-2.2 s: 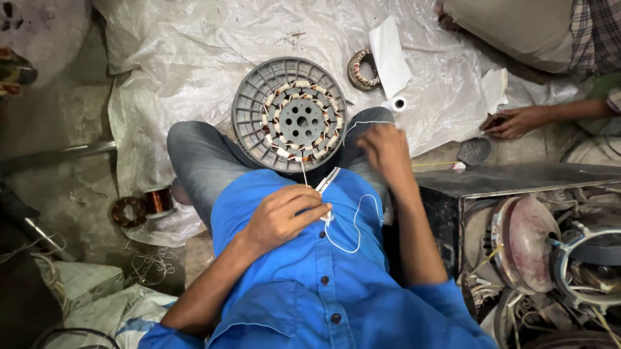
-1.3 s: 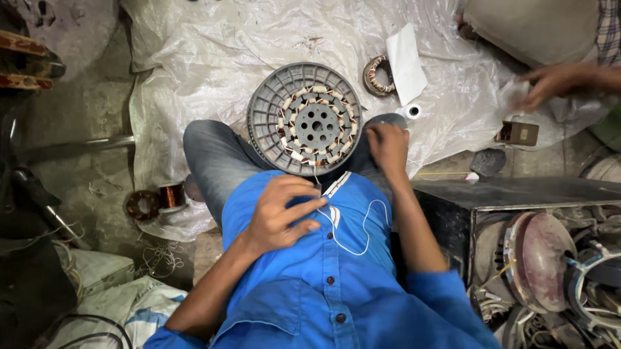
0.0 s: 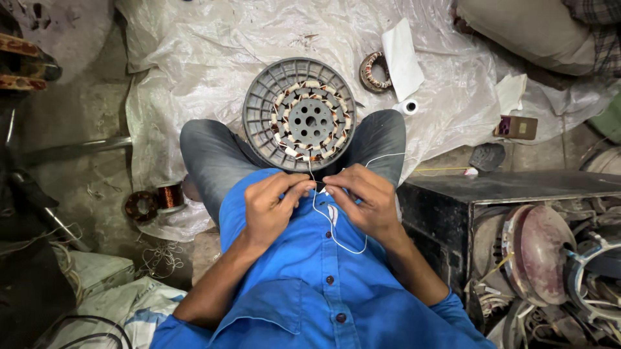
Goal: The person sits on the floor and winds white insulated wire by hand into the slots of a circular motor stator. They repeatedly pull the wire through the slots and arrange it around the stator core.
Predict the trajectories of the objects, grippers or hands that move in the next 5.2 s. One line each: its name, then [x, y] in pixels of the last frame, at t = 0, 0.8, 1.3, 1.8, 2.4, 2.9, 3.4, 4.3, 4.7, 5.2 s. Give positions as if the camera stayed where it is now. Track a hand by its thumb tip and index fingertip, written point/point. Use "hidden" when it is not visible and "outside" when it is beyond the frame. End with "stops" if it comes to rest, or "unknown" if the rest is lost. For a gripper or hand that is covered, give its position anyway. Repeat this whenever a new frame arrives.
left hand: [310, 185]/[308, 179] [307, 186]/[320, 168] [310, 185]/[309, 176] [303, 182]/[302, 176] [295, 183]/[299, 174] [295, 182]/[300, 175] [296, 183]/[300, 176] [309, 173]/[314, 165] [318, 200]/[315, 194] [317, 235]/[326, 218]
right hand: [330, 190]/[329, 180] [344, 149]/[348, 146] [340, 145]/[346, 141] [340, 141]/[345, 138] [337, 138]/[340, 135] [338, 141]/[344, 139] [335, 146]/[342, 143] [321, 138]/[324, 131] [320, 217]/[321, 197] [342, 194]/[346, 186]

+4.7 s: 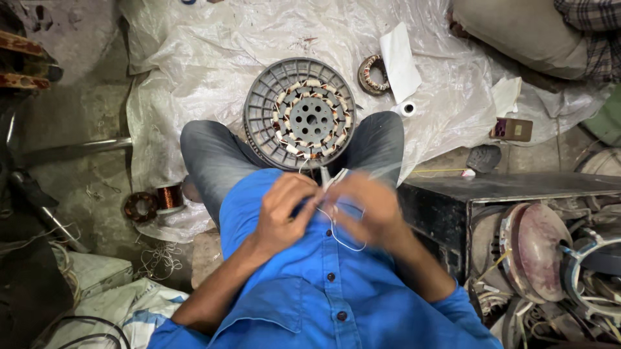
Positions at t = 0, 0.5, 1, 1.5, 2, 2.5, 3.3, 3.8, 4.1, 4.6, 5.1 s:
white insulated wire: [331, 221] [326, 229] [324, 218] [323, 205] [327, 211] [328, 208] [328, 200] [313, 212] [305, 204] [312, 176] [319, 164]
left hand: [319, 197]/[316, 191] [318, 231]/[328, 214] [301, 224]/[307, 205] [267, 189]/[300, 193] [304, 200]/[328, 208] [298, 202]/[320, 200] [302, 207]/[322, 206] [295, 205]/[315, 205] [301, 210]/[321, 209] [297, 215]/[322, 220] [305, 176]/[308, 166]
right hand: [321, 214]/[322, 193] [342, 192]/[346, 184] [322, 209]/[322, 199] [486, 132]/[478, 140] [332, 182]/[333, 162] [469, 118]/[507, 100] [385, 150]/[393, 127] [471, 121]/[483, 112] [339, 181]/[338, 173] [410, 142]/[430, 127] [313, 179]/[319, 171]

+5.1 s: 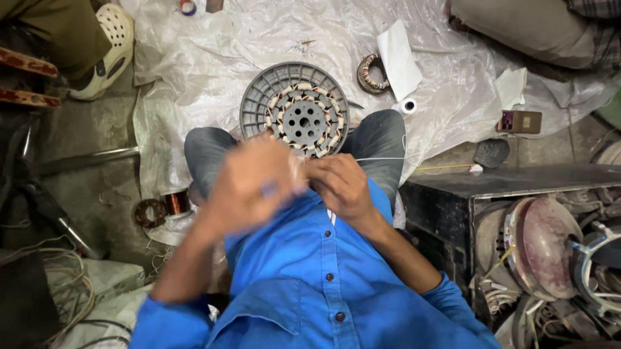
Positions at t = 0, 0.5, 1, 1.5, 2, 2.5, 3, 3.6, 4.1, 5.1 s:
white insulated wire: [310, 167] [312, 149] [303, 144] [303, 143] [307, 154] [343, 154] [332, 172] [306, 195] [309, 199] [319, 197]
left hand: [294, 179]/[297, 169] [300, 165]/[299, 151] [297, 166]/[296, 158] [299, 165]/[299, 157] [299, 167]/[303, 155] [300, 165]/[302, 155] [300, 166]/[303, 155] [293, 162]/[300, 154] [292, 162]/[299, 151] [311, 199]/[319, 194]
right hand: [309, 182]/[313, 173] [314, 178]/[317, 172] [311, 152]/[313, 147] [307, 145]/[310, 140] [348, 142]/[356, 146] [395, 151]/[411, 145] [324, 181]/[326, 170] [309, 209]/[299, 198] [311, 214]/[302, 201] [316, 218]/[314, 207]

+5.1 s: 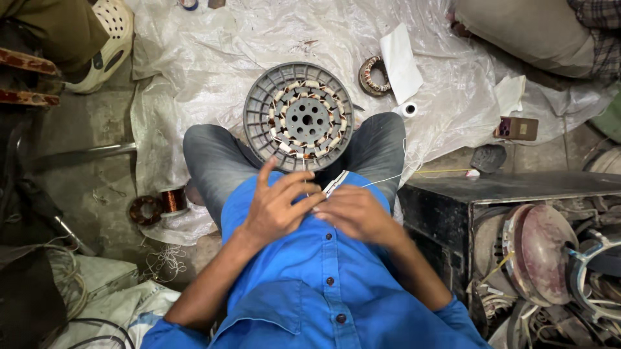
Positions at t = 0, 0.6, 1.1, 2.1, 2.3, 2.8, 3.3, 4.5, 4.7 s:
white insulated wire: [320, 199] [334, 191] [333, 200] [332, 191] [332, 197] [328, 200] [324, 203] [332, 194] [312, 187]
left hand: [313, 200]/[321, 195] [326, 219]/[322, 193] [324, 229]/[327, 221] [321, 215]/[315, 191] [318, 212]/[319, 210] [313, 214]/[310, 187] [284, 228]/[281, 222] [324, 216]/[322, 209] [255, 217]/[261, 220]
right hand: [317, 220]/[316, 208] [377, 174]/[374, 158] [345, 243]/[330, 173] [329, 264]/[311, 195] [350, 241]/[336, 179] [349, 234]/[342, 168] [449, 157]/[430, 120] [349, 219]/[329, 161] [453, 144]/[430, 120]

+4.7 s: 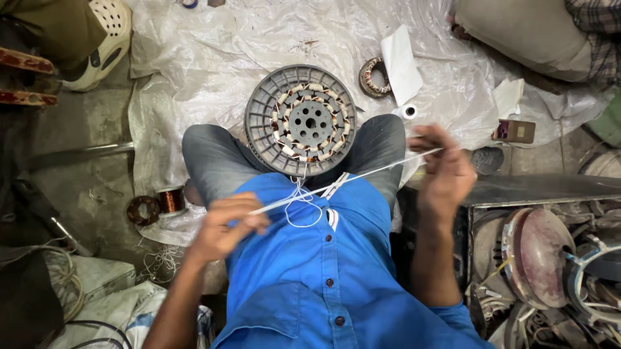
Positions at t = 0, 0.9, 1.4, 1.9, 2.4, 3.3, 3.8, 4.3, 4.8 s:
white insulated wire: [315, 192] [314, 197] [315, 218] [312, 214] [307, 212] [312, 210] [310, 211] stops
left hand: [258, 221]/[264, 225] [284, 215]/[287, 213] [289, 248]/[295, 230] [319, 202]/[316, 188] [306, 189]/[297, 185] [311, 179]/[305, 179] [312, 174]/[302, 170] [306, 175]/[300, 174] [299, 170]/[293, 166]
right hand: [456, 151]/[433, 126] [392, 170]/[386, 149] [418, 153]/[431, 130] [333, 204]/[330, 193] [346, 189]/[353, 164] [326, 186]/[331, 177] [337, 151]/[339, 148] [329, 149]/[332, 147] [318, 142]/[322, 134]

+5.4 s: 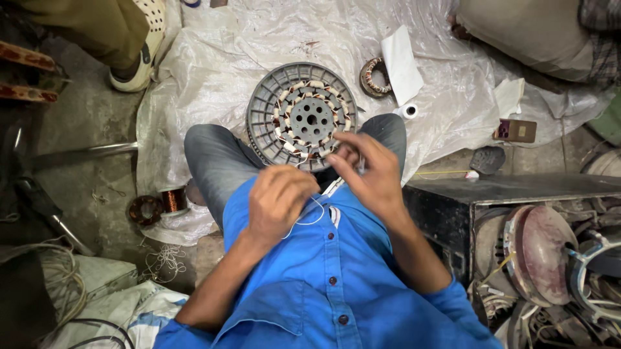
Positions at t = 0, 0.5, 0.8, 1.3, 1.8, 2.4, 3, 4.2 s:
white insulated wire: [310, 209] [290, 199] [291, 194] [307, 186] [309, 188] [305, 186] [304, 176] [322, 156]
left hand: [315, 191]/[311, 185] [330, 222]/[337, 210] [331, 237]/[337, 227] [289, 181]/[307, 183] [295, 187]/[309, 187] [296, 186]/[308, 183] [299, 187]/[309, 186] [291, 185]/[303, 185]
right hand: [330, 158]/[336, 137] [330, 263]/[328, 248] [325, 207]/[319, 196] [452, 129]/[474, 114] [404, 173]/[394, 161] [376, 161]/[369, 155] [369, 171]/[365, 166] [410, 152]/[398, 157]

